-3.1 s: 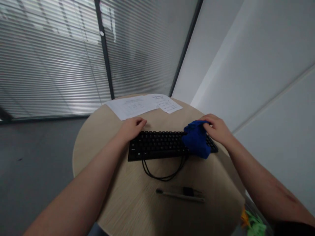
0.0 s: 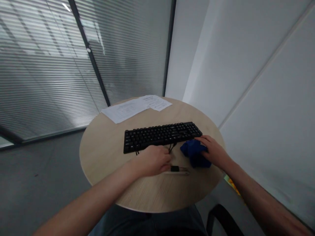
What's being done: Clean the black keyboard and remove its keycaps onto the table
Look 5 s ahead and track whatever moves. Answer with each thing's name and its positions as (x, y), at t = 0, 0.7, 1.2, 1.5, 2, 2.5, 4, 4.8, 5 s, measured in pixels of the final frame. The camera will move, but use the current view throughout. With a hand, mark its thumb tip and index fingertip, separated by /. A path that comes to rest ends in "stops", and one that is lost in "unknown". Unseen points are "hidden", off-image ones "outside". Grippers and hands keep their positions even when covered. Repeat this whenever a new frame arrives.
blue cloth: (195, 153) (188, 152) (187, 151) (185, 152) (187, 157) stops
keycap puller with black handle: (175, 168) (173, 165) (170, 161) (156, 137) (171, 147) (163, 129) (140, 111) (134, 123) (133, 117)
left hand: (169, 164)/(165, 163) (165, 170)/(165, 166) (162, 163)/(161, 163) (155, 142)/(148, 146) (172, 152)/(164, 155) (124, 118)/(138, 135) (142, 136)/(142, 135) (124, 141)/(130, 136) (124, 140)/(131, 135)
right hand: (202, 150)/(193, 140) (194, 153)/(190, 142) (193, 152)/(190, 144) (191, 155)/(187, 144) (178, 154)/(168, 145) (157, 133)/(157, 132) (137, 111)/(137, 113) (129, 125)/(132, 128) (129, 117)/(132, 120)

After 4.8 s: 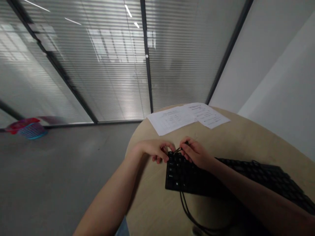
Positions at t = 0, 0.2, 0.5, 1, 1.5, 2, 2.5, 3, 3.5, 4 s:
blue cloth: outside outside outside (269, 234) outside (231, 232) stops
keycap puller with black handle: (186, 145) (189, 139) (229, 110) outside outside outside (198, 138) (179, 144) (180, 147) (179, 147)
left hand: (169, 164)/(175, 155) (170, 162)/(176, 154) (174, 150)/(176, 147) outside outside (204, 185)/(193, 188) (176, 148)/(175, 147) (168, 159)/(172, 155) (168, 158)/(171, 155) (168, 159)/(170, 153)
right hand: (180, 146)/(181, 150) (184, 138)/(185, 141) (220, 109)/(217, 115) outside outside outside (193, 141)/(190, 141) (176, 140)/(177, 146) (178, 141)/(178, 148) (174, 147)/(174, 152)

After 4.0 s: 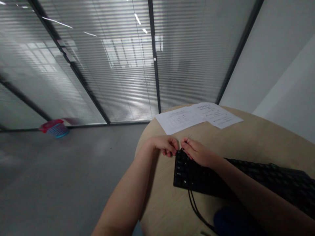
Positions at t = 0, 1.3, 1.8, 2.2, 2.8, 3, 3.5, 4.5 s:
keycap puller with black handle: (186, 144) (191, 138) (194, 134) (193, 133) (215, 124) (210, 126) (196, 141) (194, 142)
black keycap: (179, 151) (183, 141) (177, 134) (181, 135) stops
left hand: (175, 156)/(177, 151) (181, 144)/(183, 140) (177, 137)/(178, 135) (180, 138)/(181, 136) (178, 137)/(181, 135) (180, 137)/(181, 132) (183, 153)/(185, 152) (180, 134)/(181, 133)
right hand: (181, 144)/(182, 150) (186, 138)/(187, 141) (190, 133)/(190, 138) (189, 132)/(188, 138) (208, 122)/(208, 126) (204, 126)/(204, 130) (190, 142)/(192, 145) (189, 142)/(192, 147)

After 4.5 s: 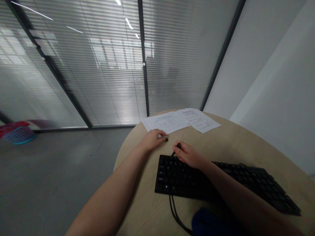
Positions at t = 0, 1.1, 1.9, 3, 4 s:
keycap puller with black handle: (178, 147) (179, 147) (177, 149) (183, 142) (193, 135)
black keycap: hidden hidden (171, 158) (175, 148) (176, 139)
left hand: (165, 140)/(166, 138) (167, 150)/(170, 149) (165, 159)/(169, 159) (174, 152)/(176, 148) (174, 142)/(178, 138)
right hand: (172, 148)/(175, 152) (173, 148)/(175, 152) (172, 153)/(173, 155) (177, 142)/(178, 146) (189, 134)/(188, 137)

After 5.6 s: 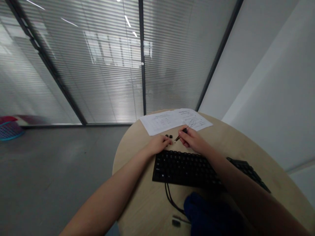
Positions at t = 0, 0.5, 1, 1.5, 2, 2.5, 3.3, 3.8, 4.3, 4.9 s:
keycap puller with black handle: hidden (178, 143) (178, 145) (177, 147) (181, 142) (182, 140) (196, 133) (197, 133) (198, 132) (184, 142)
black keycap: hidden hidden (173, 152) (173, 149) (173, 147) (171, 143) (175, 136) stops
left hand: (171, 142)/(171, 146) (165, 152)/(171, 154) (166, 153)/(171, 155) (165, 153)/(171, 155) (169, 149)/(174, 146) (171, 146)/(172, 143) (174, 139)/(177, 136) (173, 140)/(177, 136) (173, 146)/(173, 148) (171, 154)/(176, 155)

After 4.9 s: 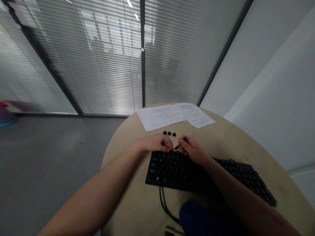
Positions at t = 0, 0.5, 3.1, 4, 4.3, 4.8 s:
keycap puller with black handle: (184, 141) (180, 146) (206, 131) (205, 130) (206, 130) (215, 123)
black keycap: (174, 152) (174, 152) (178, 134) stops
left hand: (168, 153)/(174, 155) (169, 153)/(173, 154) (175, 136)/(180, 133) (176, 137)/(181, 135) (176, 131)/(179, 128) (175, 147)/(174, 152)
right hand: (177, 141)/(179, 146) (175, 148)/(176, 152) (204, 126)/(199, 129) (203, 127)/(201, 130) (204, 127)/(201, 129) (204, 124)/(204, 123)

